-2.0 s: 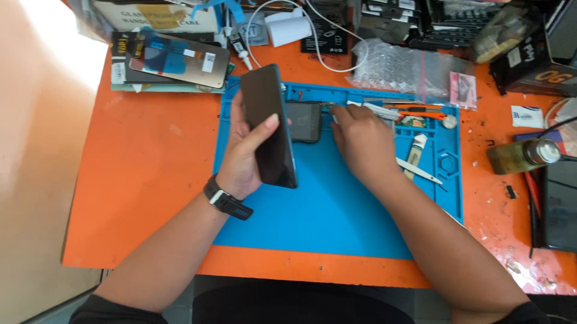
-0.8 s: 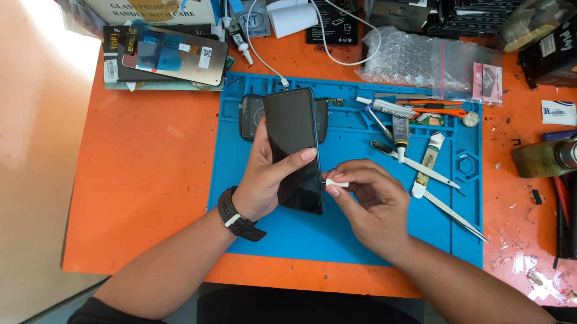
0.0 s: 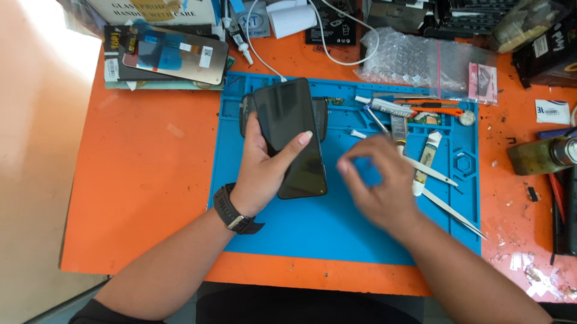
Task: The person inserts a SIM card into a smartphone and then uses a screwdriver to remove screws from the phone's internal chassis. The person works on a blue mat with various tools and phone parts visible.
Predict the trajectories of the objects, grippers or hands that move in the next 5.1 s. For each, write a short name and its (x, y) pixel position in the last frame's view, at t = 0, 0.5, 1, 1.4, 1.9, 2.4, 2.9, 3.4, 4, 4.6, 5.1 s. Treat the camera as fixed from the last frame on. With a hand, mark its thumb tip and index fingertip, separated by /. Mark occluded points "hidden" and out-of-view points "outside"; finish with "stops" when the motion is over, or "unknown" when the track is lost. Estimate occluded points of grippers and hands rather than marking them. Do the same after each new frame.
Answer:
black smartphone with teal frame: (290, 138) (297, 146) (292, 141) (290, 143) (279, 134) (280, 128) (275, 129) (279, 132) (279, 132) (275, 129) (281, 134)
SIM card tray: hidden hidden (325, 169) (327, 174) (327, 164) (338, 158) stops
flat metal pry tool: (426, 163) (426, 163) (426, 163) (426, 163) (426, 163) (426, 163) (426, 163) (426, 163) (461, 135) (333, 185) (333, 187)
left hand: (303, 135)/(280, 100) (317, 140)/(293, 107) (309, 136)/(283, 103) (306, 137)/(283, 105) (296, 124)/(274, 96) (293, 123)/(273, 90) (286, 124)/(270, 89) (290, 127)/(274, 93) (290, 126)/(275, 90) (297, 132)/(266, 89) (305, 139)/(274, 93)
right hand: (342, 160)/(341, 161) (333, 171)/(327, 185) (332, 172)/(329, 167) (340, 165)/(324, 164) (341, 161)/(332, 156) (360, 149)/(357, 141) (422, 190)/(452, 189) (426, 148)/(451, 150) (456, 134)/(468, 130) (331, 169)/(322, 170) (327, 176)/(315, 174)

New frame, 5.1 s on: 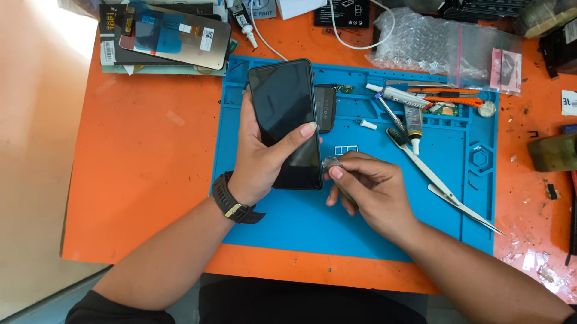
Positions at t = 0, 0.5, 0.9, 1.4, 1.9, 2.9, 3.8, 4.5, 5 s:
black smartphone with teal frame: (287, 124) (286, 128) (284, 131) (283, 132) (302, 145) (297, 145) (288, 130) (293, 140) (288, 137)
flat metal pry tool: (342, 183) (344, 176) (349, 178) (347, 177) (347, 157) (344, 165) (347, 182) (345, 163) (343, 185)
left hand: (312, 129)/(280, 79) (315, 133)/(275, 84) (311, 134)/(268, 90) (312, 136)/(263, 88) (329, 148)/(291, 100) (317, 144)/(280, 100) (308, 132)/(274, 82) (316, 144)/(279, 101) (303, 137)/(275, 94)
right hand: (335, 169)/(322, 167) (336, 168)/(328, 165) (334, 167)/(328, 164) (331, 167)/(327, 165) (343, 153)/(337, 158) (340, 165)/(336, 174) (344, 166)/(338, 164) (342, 165)/(341, 174) (336, 183)/(338, 189)

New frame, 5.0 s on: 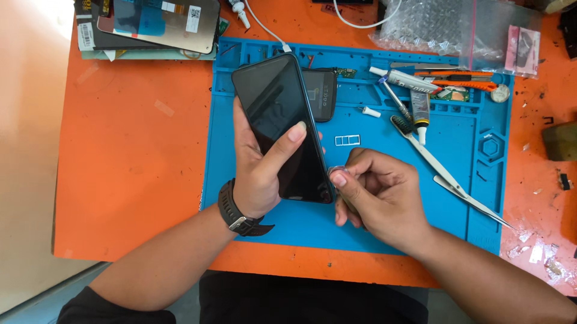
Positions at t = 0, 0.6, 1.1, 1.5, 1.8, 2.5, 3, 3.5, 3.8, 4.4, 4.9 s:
black smartphone with teal frame: (283, 129) (278, 132) (281, 134) (309, 147) (326, 155) (332, 161) (333, 159) (312, 162) (319, 168) (317, 165) (317, 171)
flat metal pry tool: (343, 185) (344, 174) (343, 168) (354, 150) (371, 135) (381, 149) (387, 157) (379, 144) (375, 144) (368, 150) (373, 140)
left hand: (299, 129)/(268, 81) (303, 137)/(247, 89) (308, 141)/(253, 95) (328, 146)/(291, 91) (344, 159)/(327, 123) (348, 171)/(333, 129) (355, 177)/(337, 127) (327, 134)/(313, 102) (335, 140)/(320, 109) (331, 138)/(316, 108) (339, 151)/(320, 120)
right hand: (335, 178)/(338, 185) (332, 175)/(336, 186) (332, 167)/(338, 183) (345, 150)/(353, 165) (365, 136)/(372, 151) (379, 131)/(390, 149) (383, 129)/(393, 145) (376, 134)/(356, 146) (372, 133)/(358, 122) (365, 134)/(352, 133) (362, 138)/(352, 133)

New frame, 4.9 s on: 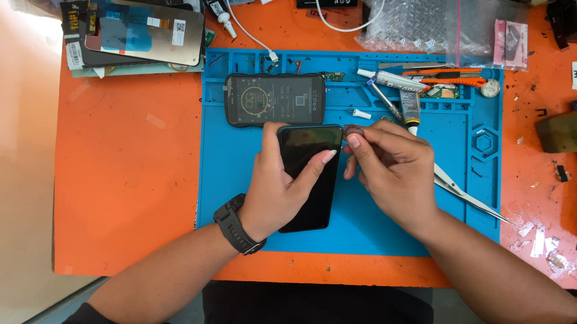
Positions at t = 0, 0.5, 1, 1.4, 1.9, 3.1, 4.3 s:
black smartphone with teal frame: (308, 177) (300, 176) (304, 170) (300, 167) (304, 167) (290, 179) (316, 146)
flat metal pry tool: (362, 143) (372, 146) (365, 156) (373, 136) (368, 143) (369, 159) (400, 160)
left hand: (329, 156)/(308, 126) (326, 157)/(309, 127) (336, 191)/(292, 137) (318, 191)/(315, 133) (319, 191)/(314, 132) (297, 200)/(311, 153) (305, 172)/(249, 80)
right hand: (351, 141)/(341, 137) (346, 143)/(338, 140) (332, 168)/(336, 158) (371, 142)/(362, 129) (361, 147)/(357, 138) (352, 152)/(347, 156) (372, 158)/(393, 154)

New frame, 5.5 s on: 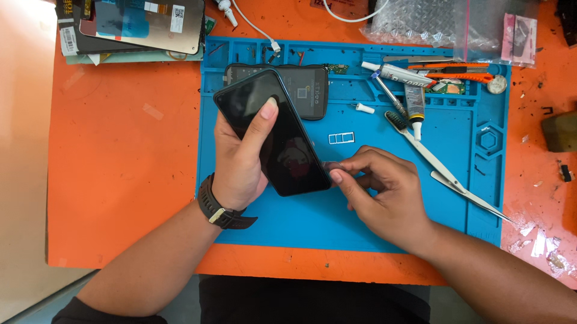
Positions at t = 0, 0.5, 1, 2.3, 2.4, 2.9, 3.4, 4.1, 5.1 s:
black smartphone with teal frame: (273, 133) (276, 140) (293, 152) (307, 162) (307, 163) (309, 168) (312, 169) (315, 170) (307, 167)
flat metal pry tool: (347, 173) (354, 184) (355, 180) (354, 156) (354, 155) (354, 154) (358, 166) (359, 155) (397, 162)
left hand: (269, 110)/(262, 91) (280, 123)/(266, 99) (286, 122)/(285, 113) (313, 135)/(311, 120) (313, 134)/(310, 119) (318, 140)/(316, 128) (322, 143)/(319, 127) (330, 151)/(323, 137) (317, 137)/(315, 118)
right hand: (335, 177)/(333, 170) (331, 179)/(335, 176) (331, 172)/(338, 173) (345, 157)/(349, 162) (347, 157)/(351, 163) (346, 153)/(350, 160) (353, 153)/(359, 160) (349, 154)/(355, 161) (391, 137)/(373, 146)

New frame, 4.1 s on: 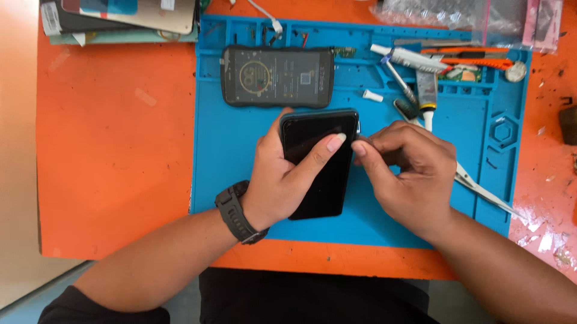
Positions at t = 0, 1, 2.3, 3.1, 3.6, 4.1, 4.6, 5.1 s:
black smartphone with teal frame: (319, 163) (310, 159) (317, 163) (318, 169) (318, 169) (316, 170) (313, 172) (279, 153)
flat metal pry tool: (366, 147) (407, 154) (378, 151) (379, 157) (383, 142) (387, 143) (386, 147) (340, 211)
left hand: (336, 142)/(328, 127) (321, 127)/(319, 106) (335, 135)/(332, 108) (342, 145)/(333, 113) (342, 144)/(333, 115) (342, 148)/(338, 117) (340, 150)/(334, 126) (226, 117)/(290, 149)
right hand: (355, 145)/(361, 153) (401, 128)/(381, 137) (371, 137)/(370, 126) (370, 136)/(357, 137) (366, 136)/(352, 139) (365, 138)/(356, 147) (361, 143)/(357, 145) (318, 244)/(292, 170)

